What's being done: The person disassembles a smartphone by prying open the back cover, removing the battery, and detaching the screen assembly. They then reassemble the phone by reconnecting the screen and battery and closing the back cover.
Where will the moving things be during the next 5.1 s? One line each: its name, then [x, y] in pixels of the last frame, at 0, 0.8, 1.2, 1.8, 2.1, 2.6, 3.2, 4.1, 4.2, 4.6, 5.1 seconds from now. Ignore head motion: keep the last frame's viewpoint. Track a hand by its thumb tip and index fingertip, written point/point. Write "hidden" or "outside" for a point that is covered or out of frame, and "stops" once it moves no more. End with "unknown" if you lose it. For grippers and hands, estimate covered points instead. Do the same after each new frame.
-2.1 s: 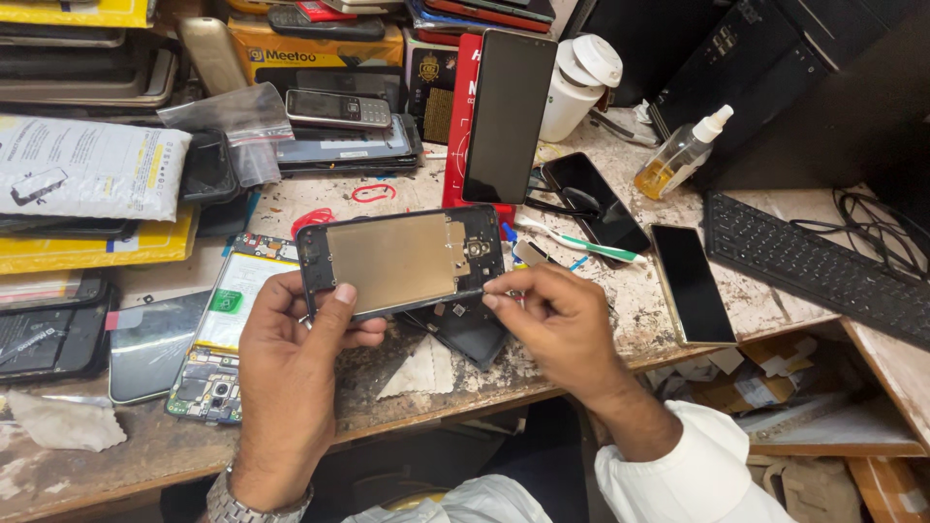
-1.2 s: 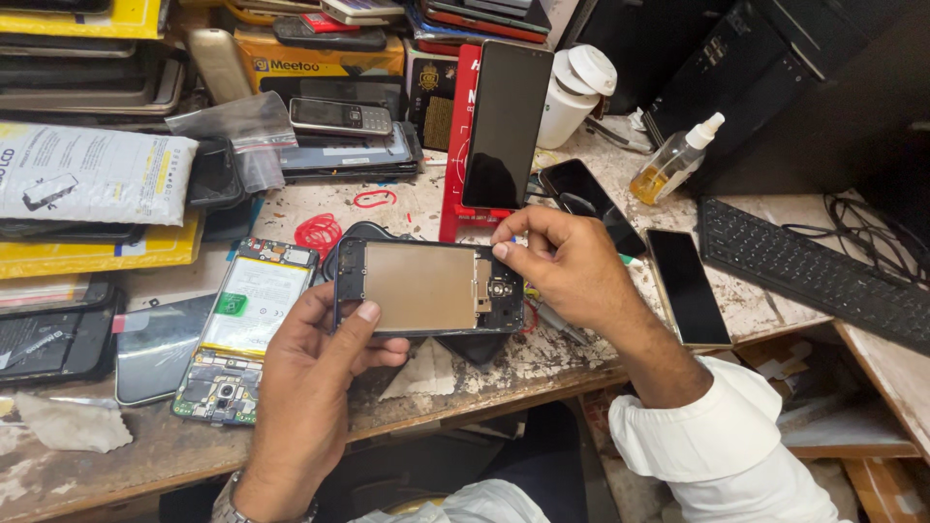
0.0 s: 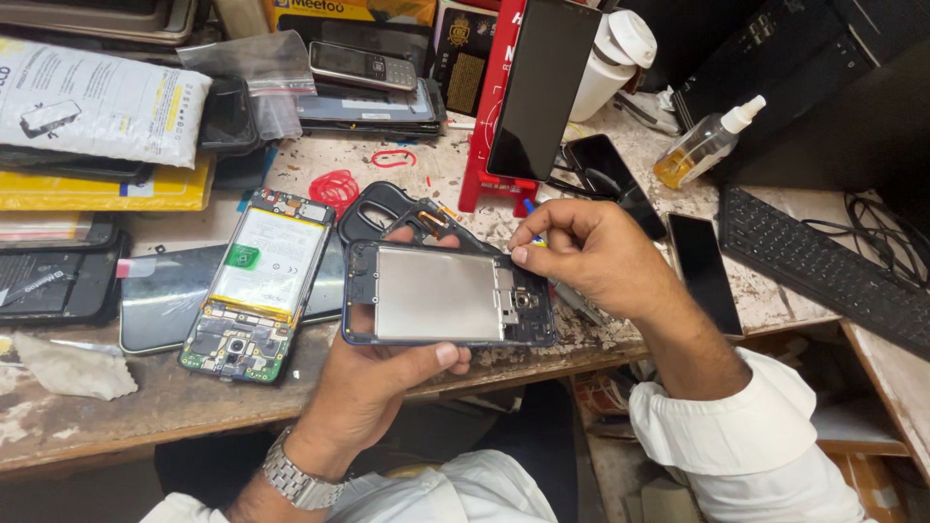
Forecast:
left hand: [448, 354]/[406, 234] [462, 357]/[420, 242] [463, 353]/[423, 240] [460, 345]/[427, 243] stops
right hand: [519, 256]/[516, 248] [490, 267]/[493, 257] [491, 263]/[493, 254] [492, 268]/[497, 260] [486, 271]/[488, 260] [486, 270]/[483, 260] [484, 271]/[482, 264] [479, 265]/[480, 264] [478, 264]/[481, 264] [486, 265]/[484, 260] [474, 263]/[481, 253]

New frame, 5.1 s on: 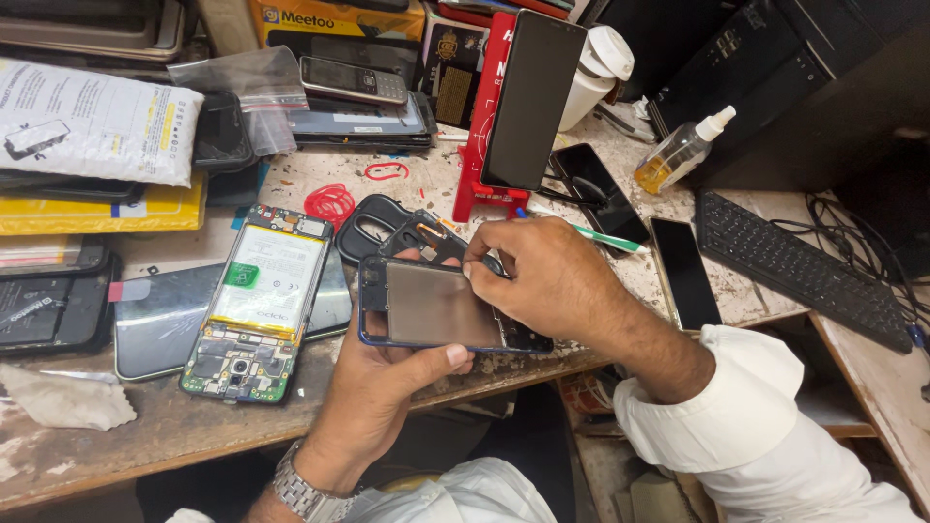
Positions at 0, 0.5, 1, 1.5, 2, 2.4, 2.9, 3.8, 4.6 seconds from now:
left hand: [455, 353]/[417, 259] [456, 350]/[417, 260] [455, 349]/[416, 259] [457, 353]/[417, 260] [455, 353]/[415, 259] [447, 353]/[412, 259] [435, 350]/[406, 258] [439, 353]/[409, 258] [441, 355]/[410, 260]
right hand: [469, 271]/[474, 261] [472, 269]/[480, 259] [494, 257]/[463, 252] [495, 274]/[479, 266] [511, 259]/[504, 239] [521, 259]/[515, 253] [522, 255]/[508, 248] [523, 281]/[474, 280] [523, 265]/[513, 255]

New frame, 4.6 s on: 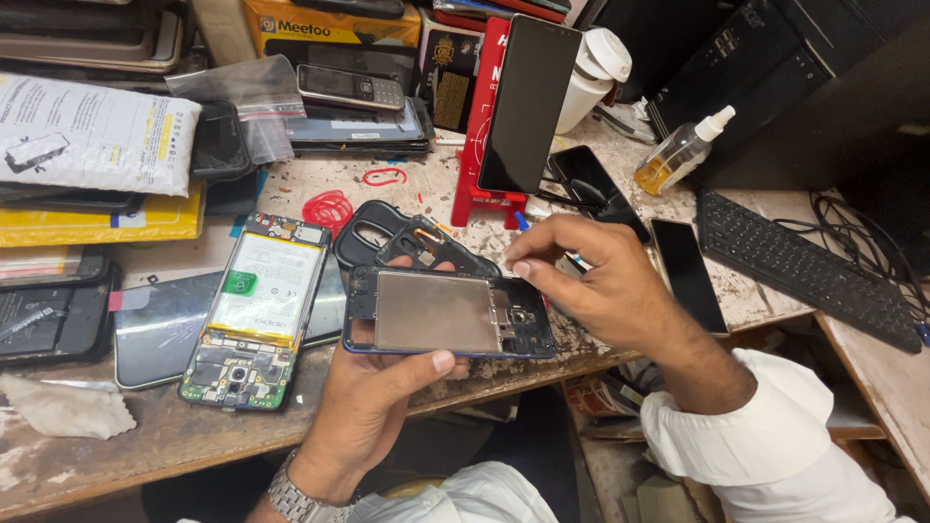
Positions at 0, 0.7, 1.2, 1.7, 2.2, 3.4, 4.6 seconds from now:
dark blue phone back cover with metal inner plate: [448, 312] [448, 320] [431, 346] [439, 345] [449, 341] [452, 335] [455, 332]
left hand: [442, 359]/[410, 265] [446, 369]/[411, 266] [423, 402]/[391, 288] [443, 404]/[403, 283] [454, 397]/[413, 285] [457, 390]/[417, 281] [461, 384]/[416, 279]
right hand: [523, 268]/[513, 258] [553, 241]/[543, 231] [597, 290]/[587, 284] [548, 296]/[545, 283] [508, 306]/[501, 298] [496, 300]/[494, 294] [499, 298]/[500, 287]

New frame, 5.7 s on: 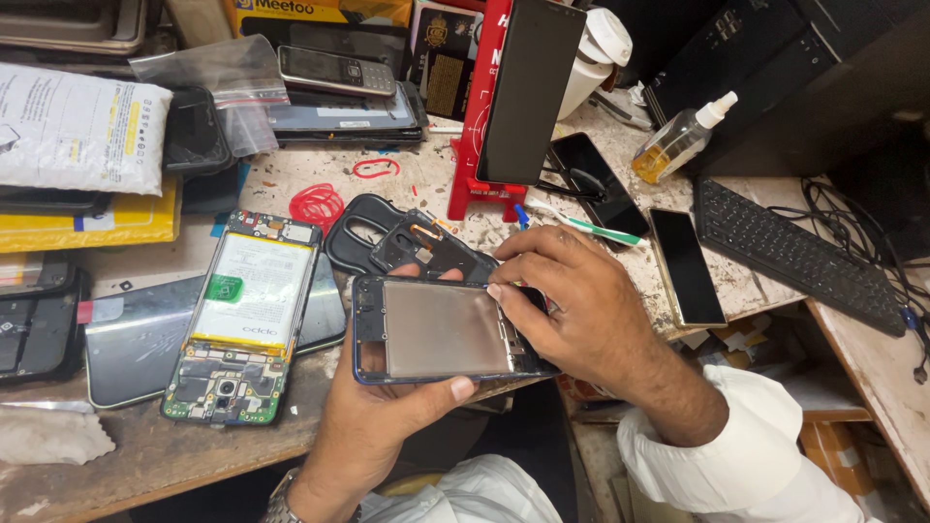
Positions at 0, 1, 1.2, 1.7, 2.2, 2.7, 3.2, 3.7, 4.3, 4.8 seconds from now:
left hand: [464, 385]/[415, 273] [461, 380]/[412, 273] [460, 379]/[412, 275] [460, 375]/[412, 271] [462, 377]/[414, 273] [468, 380]/[417, 272] [473, 381]/[421, 272] [448, 372]/[415, 273] stops
right hand: [505, 294]/[503, 282] [494, 283]/[486, 276] [497, 284]/[484, 276] [490, 285]/[492, 275] [484, 283]/[488, 274] [480, 287]/[493, 278] [480, 287]/[500, 281] [499, 276]/[508, 278] [487, 293]/[488, 276] [481, 286]/[490, 278]

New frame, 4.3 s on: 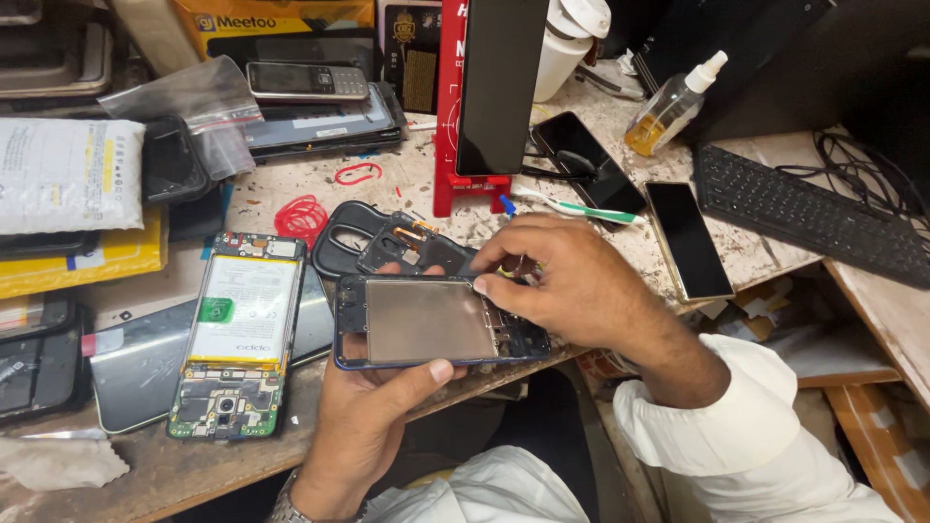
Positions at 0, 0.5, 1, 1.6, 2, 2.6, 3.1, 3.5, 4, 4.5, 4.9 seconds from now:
left hand: [443, 367]/[400, 271] [448, 369]/[403, 270] [462, 367]/[410, 266] [459, 365]/[410, 267] [458, 362]/[411, 266] [449, 363]/[406, 267] [451, 364]/[409, 270] [456, 364]/[409, 269] [449, 361]/[408, 268] [442, 363]/[397, 265] [440, 361]/[390, 265]
right hand: [484, 286]/[485, 268] [478, 280]/[489, 270] [483, 279]/[483, 268] [480, 279]/[482, 265] [478, 275]/[481, 264] [485, 278]/[487, 267] [475, 276]/[482, 264] [465, 276]/[480, 268] [476, 273]/[478, 263] [527, 262]/[513, 248] [498, 347]/[487, 338]

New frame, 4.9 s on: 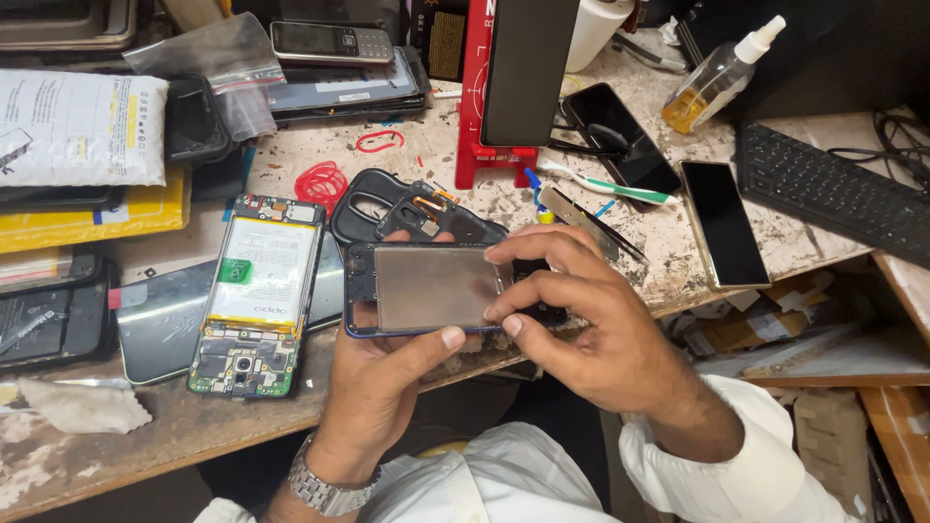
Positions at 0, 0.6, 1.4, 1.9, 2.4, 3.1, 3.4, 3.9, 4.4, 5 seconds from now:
dark blue phone back cover with metal inner plate: [450, 286] [446, 287] [450, 311] [437, 302] [435, 315] [479, 300] [496, 287] [488, 301] [467, 327] [464, 328]
left hand: [454, 336]/[409, 238] [459, 337]/[404, 235] [466, 374]/[391, 250] [470, 358]/[371, 260] [474, 361]/[374, 280] [509, 387]/[414, 282] [518, 400]/[434, 284] [410, 384]/[399, 319] [391, 377]/[387, 328] [347, 409]/[311, 372]
right hand: [513, 326]/[503, 316] [508, 340]/[502, 325] [618, 329]/[621, 267] [530, 356]/[499, 311] [493, 336]/[471, 310] [540, 312]/[509, 281] [551, 300]/[516, 266] [550, 304]/[515, 268] [527, 318]/[492, 294] [522, 317]/[484, 295]

